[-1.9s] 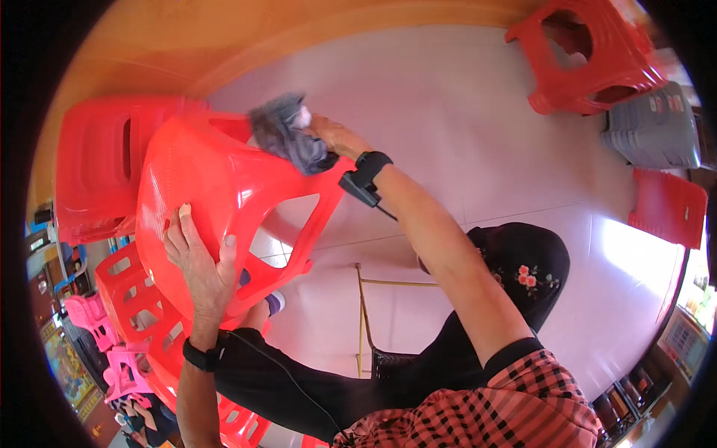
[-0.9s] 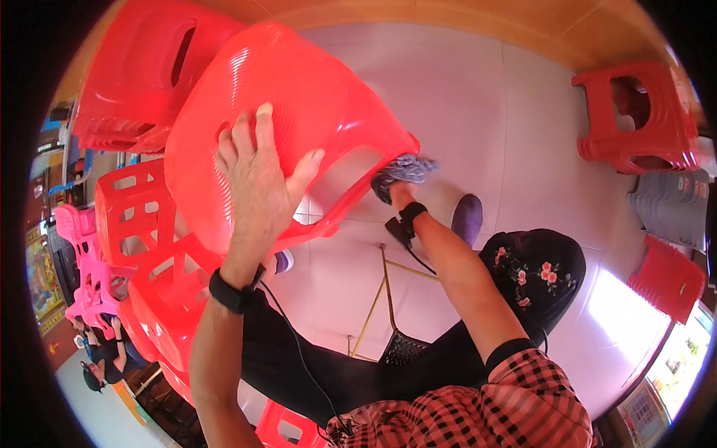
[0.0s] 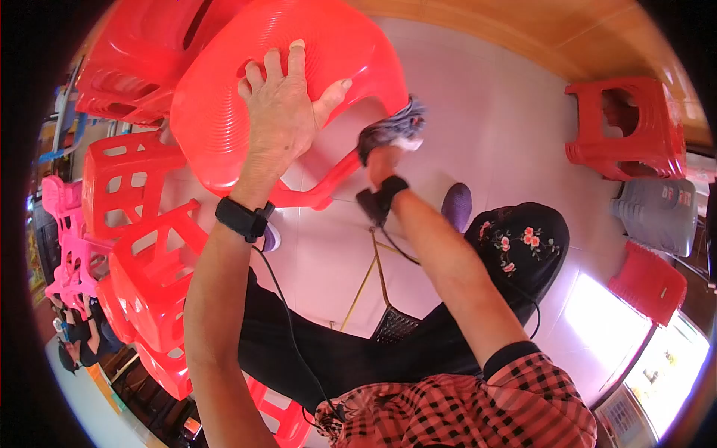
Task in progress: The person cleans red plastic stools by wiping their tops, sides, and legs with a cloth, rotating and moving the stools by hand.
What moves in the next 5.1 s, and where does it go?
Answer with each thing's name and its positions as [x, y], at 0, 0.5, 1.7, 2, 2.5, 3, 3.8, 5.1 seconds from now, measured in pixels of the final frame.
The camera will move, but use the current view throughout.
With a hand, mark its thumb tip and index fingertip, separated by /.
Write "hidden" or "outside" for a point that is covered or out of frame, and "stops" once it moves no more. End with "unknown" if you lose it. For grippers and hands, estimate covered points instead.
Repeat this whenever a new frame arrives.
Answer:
red plastic stool: [291, 101] [295, 101] [290, 96] [299, 91] [292, 100] [302, 145] [283, 147] [317, 112]
grey and white cloth: [392, 131] [370, 178] [360, 143] [347, 139] [385, 72] [432, 95] [410, 163] [408, 164]
left hand: [342, 83]/[294, 39] [336, 81]/[295, 42] [209, 75]/[184, 62] [194, 85]/[182, 72] [195, 148]/[181, 135] [287, 153]/[265, 108] [307, 134]/[282, 97] [302, 110]/[286, 71]
right hand: [373, 157]/[378, 149] [381, 154]/[378, 154] [358, 122]/[356, 109] [343, 125]/[338, 118] [378, 75]/[378, 62] [410, 100]/[414, 75] [403, 146]/[411, 142] [386, 171]/[407, 157]

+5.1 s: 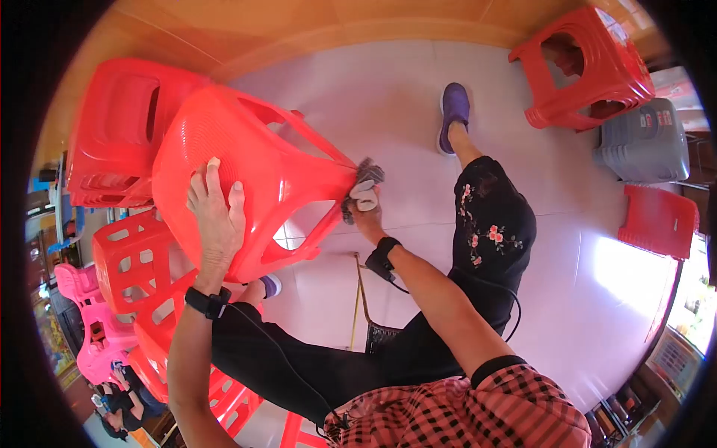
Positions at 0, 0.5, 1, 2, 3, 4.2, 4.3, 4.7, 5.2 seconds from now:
red plastic stool: [247, 179] [248, 186] [249, 172] [236, 180] [224, 191] [249, 172] [250, 174] [228, 195] [224, 195]
grey and white cloth: [363, 188] [317, 142] [342, 150] [349, 210] [317, 185] [291, 265] [297, 247] [312, 206] [324, 216]
left hand: [234, 182]/[213, 155] [232, 181]/[211, 156] [231, 182]/[214, 155] [232, 172]/[212, 149] [234, 164]/[214, 144] [166, 156]/[155, 149] [161, 176]/[150, 174] [176, 232]/[152, 214] [231, 219]/[213, 190]
right hand: [345, 200]/[360, 182] [310, 146]/[309, 137] [342, 152]/[345, 144] [354, 185]/[349, 194] [312, 180]/[317, 172] [278, 254]/[281, 239] [291, 236]/[298, 221] [299, 203]/[302, 187] [315, 227]/[320, 220]

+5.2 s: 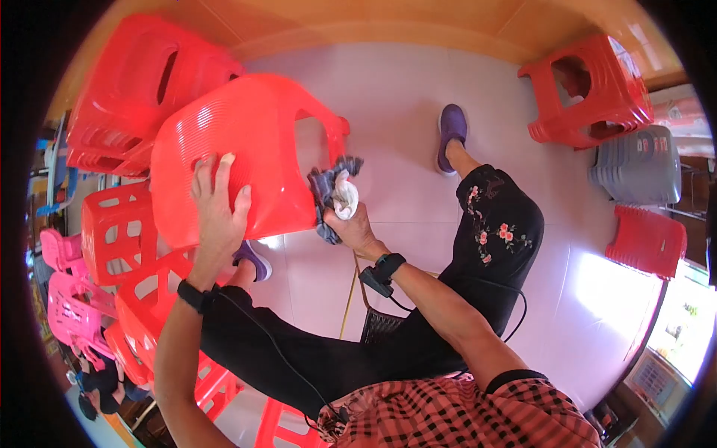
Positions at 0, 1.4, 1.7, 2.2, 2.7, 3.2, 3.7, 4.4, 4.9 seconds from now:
red plastic stool: [241, 159] [250, 156] [251, 156] [256, 147] [236, 159] [220, 189] [218, 187] [250, 148] [276, 158]
grey and white cloth: [334, 197] [352, 194] [361, 199] [356, 151] [359, 213] [311, 205] [344, 209] [345, 219] [377, 175]
left hand: [243, 186]/[230, 153] [242, 187]/[227, 151] [242, 185]/[229, 149] [244, 184]/[227, 149] [245, 181]/[228, 150] [245, 176]/[223, 149] [243, 175]/[226, 150] [168, 185]/[167, 182] [229, 236]/[214, 222]
right hand: [325, 207]/[329, 201] [344, 198]/[347, 193] [357, 186]/[365, 186] [347, 152]/[351, 155] [349, 200]/[351, 201] [299, 198]/[299, 198] [336, 230]/[344, 214] [342, 199]/[342, 195] [362, 176]/[366, 170]

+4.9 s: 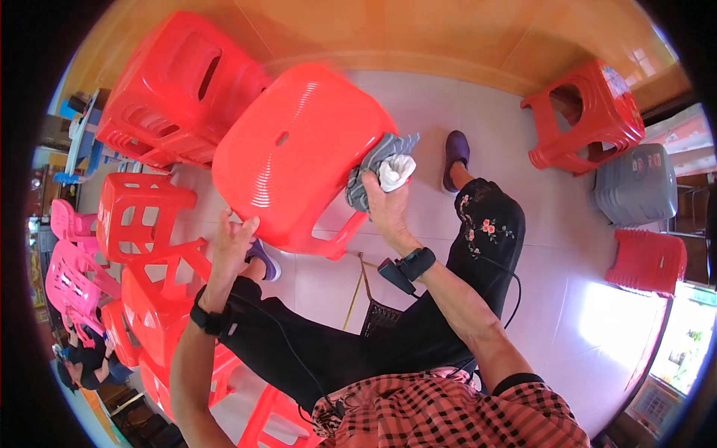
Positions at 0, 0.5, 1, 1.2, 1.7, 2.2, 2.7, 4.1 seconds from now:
red plastic stool: [300, 155] [301, 159] [297, 156] [299, 156] [303, 158] [305, 147] [316, 131] [316, 128]
grey and white cloth: [381, 170] [392, 159] [318, 236] [323, 238] [380, 175] [399, 148] [391, 143] [381, 150]
left hand: [251, 212]/[238, 201] [298, 168]/[294, 138] [294, 166]/[289, 136] [292, 163]/[287, 135] [291, 164]/[287, 135] [288, 158]/[286, 130] [285, 130]/[285, 106] [286, 120]/[281, 98]
right hand: [369, 169]/[373, 166] [389, 145]/[391, 142] [302, 257]/[306, 245] [319, 262]/[317, 247] [366, 181]/[368, 168] [394, 139]/[401, 133] [392, 133]/[392, 136] [373, 142]/[378, 144]

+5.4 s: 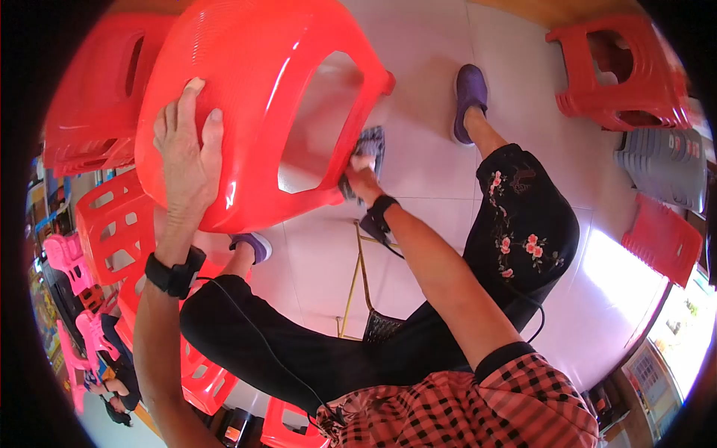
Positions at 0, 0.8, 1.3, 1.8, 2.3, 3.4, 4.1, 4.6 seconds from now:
red plastic stool: [258, 112] [227, 123] [223, 105] [229, 116] [232, 111] [225, 109] [246, 73] [228, 124]
grey and white cloth: [365, 157] [302, 239] [235, 176] [313, 203] [283, 174] [234, 11] [172, 179] [181, 35]
left hand: [215, 111]/[200, 77] [220, 109]/[197, 80] [222, 108]/[198, 78] [220, 107]/[198, 77] [213, 107]/[195, 78] [145, 112]/[125, 108] [142, 122]/[148, 119] [126, 129]/[146, 124]
right hand: [341, 166]/[343, 158] [284, 236]/[304, 220] [219, 176]/[234, 151] [305, 204]/[310, 195] [252, 195]/[256, 173] [223, 47]/outside [194, 196]/[161, 187] [173, 57]/[187, 16]

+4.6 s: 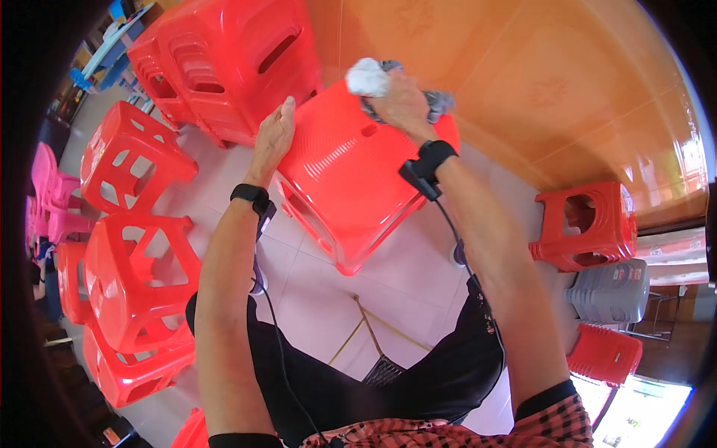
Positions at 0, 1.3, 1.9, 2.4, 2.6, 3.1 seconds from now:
red plastic stool: [361, 168] [334, 169] [381, 194] [375, 176] [379, 175] [382, 180]
grey and white cloth: [379, 85] [409, 171] [423, 170] [426, 222] [409, 235] [322, 284]
left hand: [290, 98]/[292, 110] [267, 144]/[256, 131] [367, 199]/[371, 159] [371, 184]/[378, 152] [371, 184]/[378, 150] [377, 184]/[382, 152]
right hand: [365, 93]/[388, 76] [406, 187]/[425, 161] [420, 192]/[444, 170] [409, 231]/[432, 218] [390, 239]/[412, 232] [319, 268]/[318, 278]

